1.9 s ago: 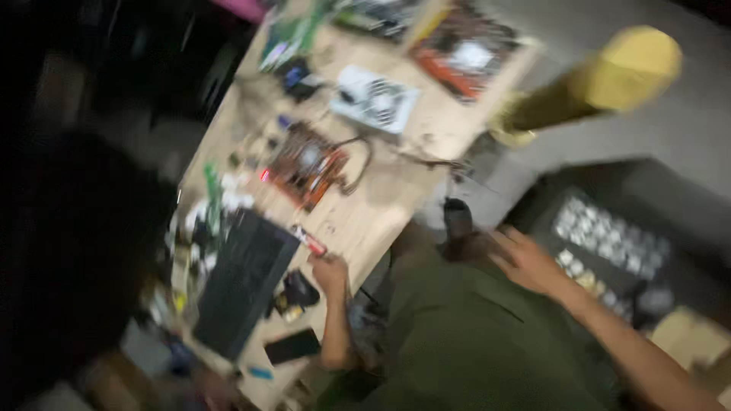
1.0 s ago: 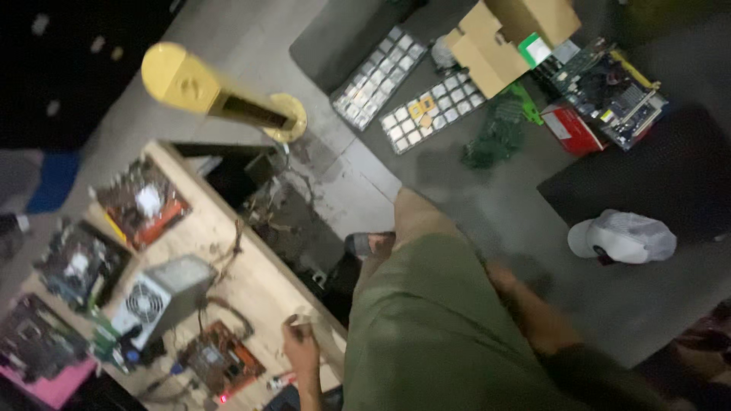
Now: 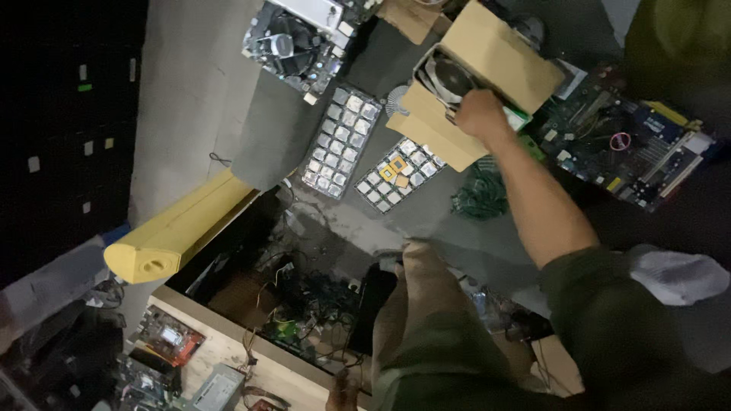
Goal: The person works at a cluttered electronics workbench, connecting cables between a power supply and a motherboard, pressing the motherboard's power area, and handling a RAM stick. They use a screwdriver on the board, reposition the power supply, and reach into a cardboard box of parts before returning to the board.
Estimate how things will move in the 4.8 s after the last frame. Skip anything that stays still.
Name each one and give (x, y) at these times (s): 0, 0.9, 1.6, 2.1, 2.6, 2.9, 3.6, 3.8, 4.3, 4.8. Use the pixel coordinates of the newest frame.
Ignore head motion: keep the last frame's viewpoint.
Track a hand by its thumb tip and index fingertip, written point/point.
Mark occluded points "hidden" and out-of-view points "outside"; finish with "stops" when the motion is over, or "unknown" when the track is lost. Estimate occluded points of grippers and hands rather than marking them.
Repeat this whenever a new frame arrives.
open cardboard box: (477, 86) (473, 96) (474, 98) (474, 98) (463, 112) (456, 111) (460, 111) (458, 112) (449, 109) (446, 106)
left hand: (351, 369)/(344, 362) (358, 321)/(355, 317) (416, 237)/(413, 227) (442, 124)/(438, 127) (445, 115)/(441, 107) (441, 114)/(441, 108) (434, 141)/(429, 128) (457, 140)/(452, 109) (448, 148)/(434, 131) (451, 143)/(444, 119)
right hand: (449, 111)/(465, 108) (455, 105)/(462, 97) (462, 102)/(468, 98) (471, 132)/(471, 122) (502, 184)/(505, 161) (483, 171)/(498, 160) (483, 168)/(499, 154) (479, 173)/(495, 160) (475, 174)/(488, 162) (475, 173)/(488, 159)

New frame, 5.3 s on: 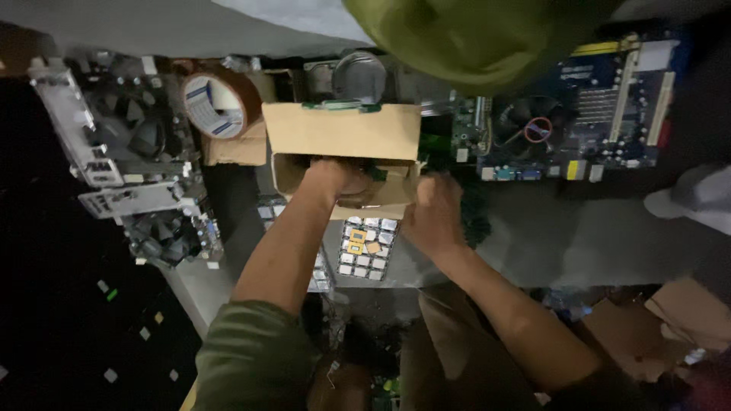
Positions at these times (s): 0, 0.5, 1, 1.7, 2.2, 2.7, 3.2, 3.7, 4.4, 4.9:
open cardboard box: (345, 160) (357, 142) (357, 140) (340, 143) (298, 193) hidden hidden hidden hidden hidden
RAM stick: hidden hidden hidden (308, 300) outside outside outside outside stops
left hand: (373, 188)/(353, 177) (368, 173)/(354, 152) (357, 174)/(366, 149) (314, 252)/(323, 222) outside/(375, 382) outside outside outside outside outside
right hand: (414, 203)/(418, 186) (410, 184)/(420, 170) (413, 187)/(426, 167) (410, 163)/(414, 157) (369, 250)/(365, 235) outside outside outside outside outside

